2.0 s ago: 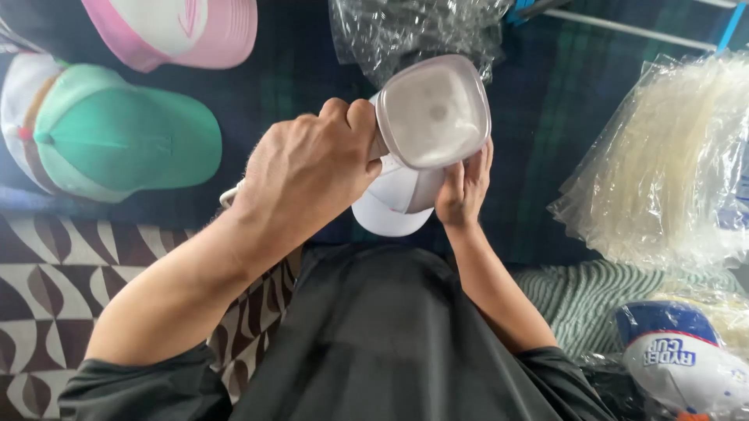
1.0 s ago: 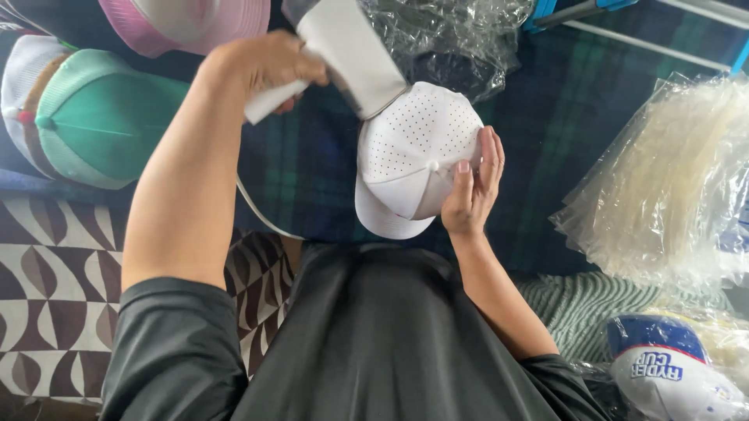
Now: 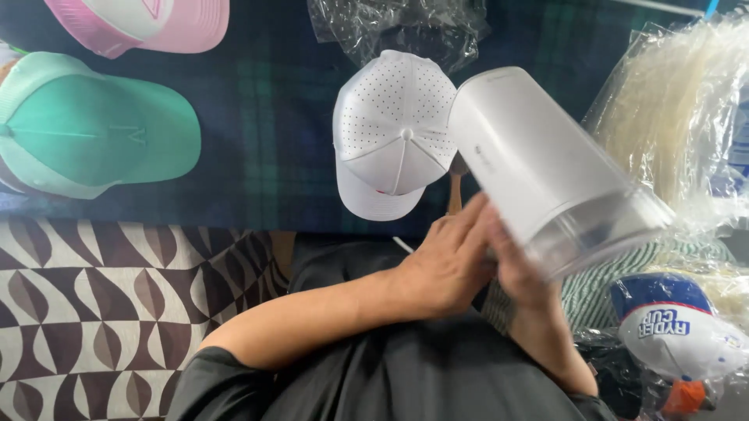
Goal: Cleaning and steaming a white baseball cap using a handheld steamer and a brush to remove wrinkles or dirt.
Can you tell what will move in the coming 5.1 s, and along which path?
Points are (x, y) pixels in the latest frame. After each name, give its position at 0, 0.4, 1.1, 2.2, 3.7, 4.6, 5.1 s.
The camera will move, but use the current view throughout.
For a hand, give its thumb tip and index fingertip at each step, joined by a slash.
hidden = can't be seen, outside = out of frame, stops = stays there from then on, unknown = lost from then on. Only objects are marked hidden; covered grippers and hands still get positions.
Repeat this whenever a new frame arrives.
white handheld steamer: (541, 170) (497, 122) (474, 42) (509, 93) (510, 77) (520, 28) (508, 172)
left hand: (494, 254)/(502, 201) (342, 191)/(309, 163) (358, 186)/(341, 170) (336, 143)/(333, 113) (346, 143)/(340, 111) stops
right hand: (467, 256)/(474, 217) (503, 168)/(526, 128) (485, 102)/(509, 87) (521, 116)/(514, 133) (524, 100)/(515, 120) (532, 62)/(527, 73) (511, 194)/(494, 196)

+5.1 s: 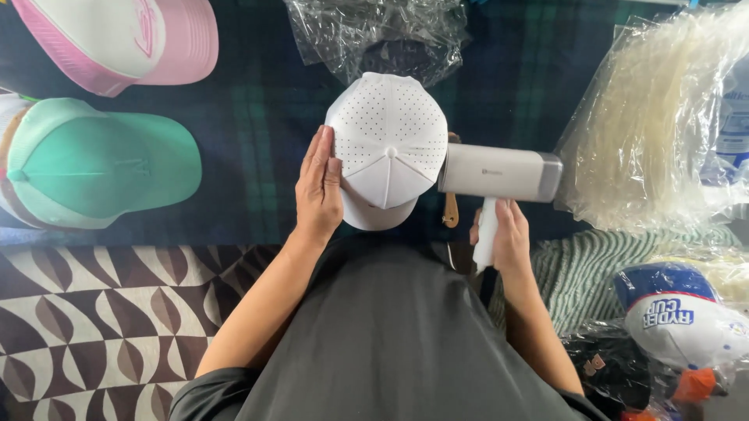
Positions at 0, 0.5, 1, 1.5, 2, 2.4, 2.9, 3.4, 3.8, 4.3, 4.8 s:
white handheld steamer: (499, 174) (484, 60) (456, 54) (471, 56) (490, 102) (509, 176) (488, 174) (499, 69) (534, 166) (279, 111) (391, 82)
left hand: (337, 161)/(329, 129) (333, 160)/(327, 129) (335, 160)/(329, 130) (335, 161)/(328, 131) (334, 162)/(326, 131) (334, 161)/(327, 130) (336, 160)/(329, 128) (336, 162)/(330, 132) (328, 190)/(329, 163) (343, 189)/(330, 183) (355, 158)/(333, 112)
right hand: (502, 196)/(487, 198) (479, 110)/(512, 102) (457, 109)/(490, 92) (477, 105)/(493, 89) (501, 123)/(490, 141) (505, 200)/(493, 202) (492, 209)/(512, 197) (511, 94)/(510, 108) (532, 198)/(535, 190) (351, 251)/(343, 228) (416, 187)/(417, 174)

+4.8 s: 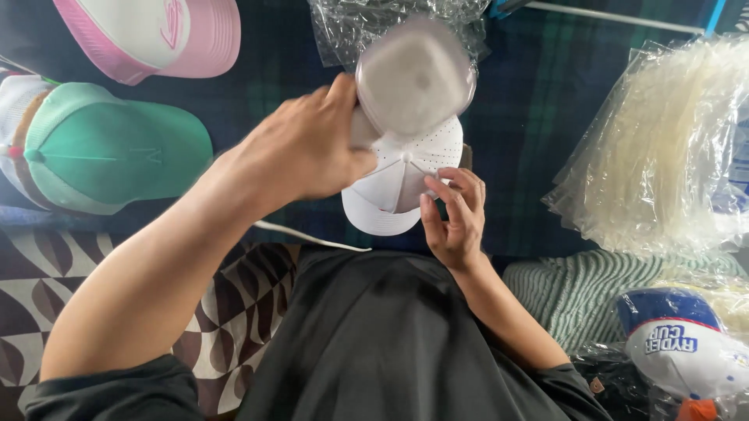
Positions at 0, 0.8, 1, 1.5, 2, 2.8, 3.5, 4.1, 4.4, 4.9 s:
white handheld steamer: (410, 88) (334, 52) (290, 90) (321, 225) (361, 240) (333, 237) (334, 231) (365, 240) (394, 201) (352, 243)
left hand: (369, 159)/(349, 113) (305, 70)/(290, 62) (283, 130)/(276, 138) (322, 250)/(302, 230) (332, 270)/(325, 260) (353, 241)/(331, 219) (361, 248)/(336, 219) (341, 266)/(328, 255) (354, 235)/(341, 225) (347, 259)/(328, 235)
right hand: (425, 194)/(427, 180) (436, 170)/(448, 150) (434, 169)/(448, 148) (438, 154)/(445, 127) (439, 154)/(445, 127) (443, 158)/(446, 129) (446, 160)/(448, 131) (440, 156)/(445, 131) (444, 152)/(447, 129) (450, 159)/(449, 130)

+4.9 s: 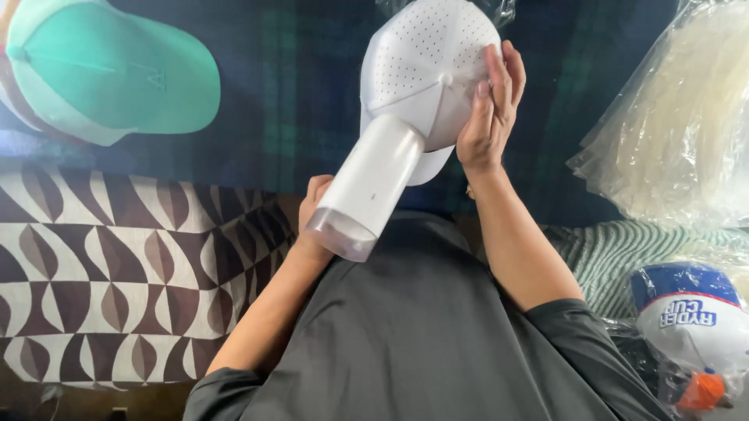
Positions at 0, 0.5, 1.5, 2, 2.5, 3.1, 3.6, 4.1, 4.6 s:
white handheld steamer: (367, 187) (461, 164) (493, 147) (487, 133) (465, 200) (469, 197) (476, 157) (522, 130) (498, 212)
left hand: (361, 204)/(342, 176) (435, 206)/(415, 153) (366, 132)/(354, 108) (362, 136)/(365, 124) (363, 137)/(366, 124) (364, 136)/(368, 124) (364, 134)/(368, 122) (364, 134)/(366, 120) (365, 142)/(364, 129)
right hand: (491, 82)/(493, 47) (501, 204)/(478, 189) (481, 196)/(506, 186) (515, 192)/(522, 190) (475, 187)/(472, 186) (471, 205)/(463, 210) (501, 221)/(495, 212) (512, 224)/(511, 198) (461, 266)/(472, 225)

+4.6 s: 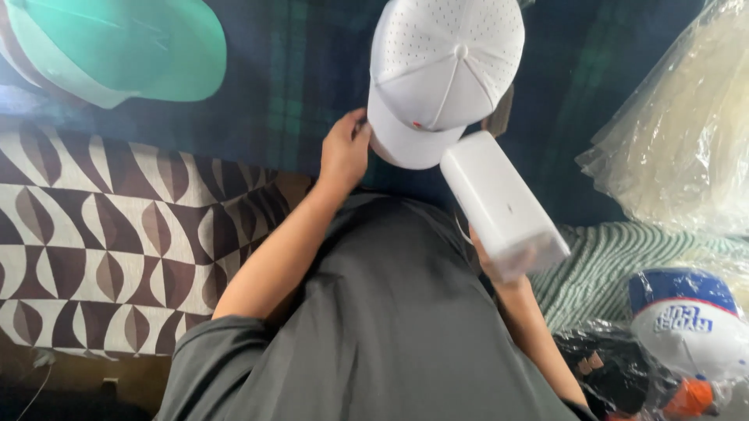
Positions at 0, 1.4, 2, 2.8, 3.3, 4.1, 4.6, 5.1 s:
white handheld steamer: (501, 201) (362, 147) (355, 154) (358, 154) (357, 150) outside outside (316, 72)
left hand: (370, 123)/(369, 110) (369, 168)/(358, 144) (362, 166)/(354, 170) (382, 173)/(388, 187) (388, 173)/(396, 185) (317, 21)/(319, 27) outside (322, 100)/(319, 103)
right hand: (460, 254)/(473, 214) (495, 92)/(498, 61) (492, 94)/(496, 64) (501, 43)/(508, 4) (501, 42)/(507, 1) (502, 45)/(508, 3) stops

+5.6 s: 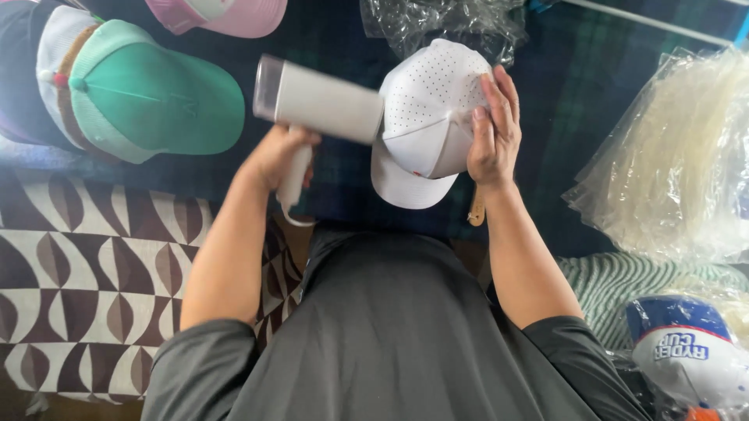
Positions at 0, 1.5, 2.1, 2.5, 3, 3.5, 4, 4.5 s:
white handheld steamer: (318, 102) (461, 220) (508, 192) (517, 189) (546, 125) (533, 70) (534, 110) (554, 92)
left hand: (314, 140)/(310, 130) (435, 44)/(420, 60) (430, 42)/(440, 37) (430, 44)/(442, 41) (431, 44)/(440, 42) (430, 33)/(438, 39) (410, 43)/(419, 44) (399, 52)/(411, 48)
right hand: (482, 107)/(481, 77) (418, 242)/(416, 232) (481, 214)/(475, 208) (493, 211)/(486, 211) (536, 155)/(530, 155) (518, 125)/(537, 98) (528, 167)/(555, 134) (544, 125)/(548, 126)

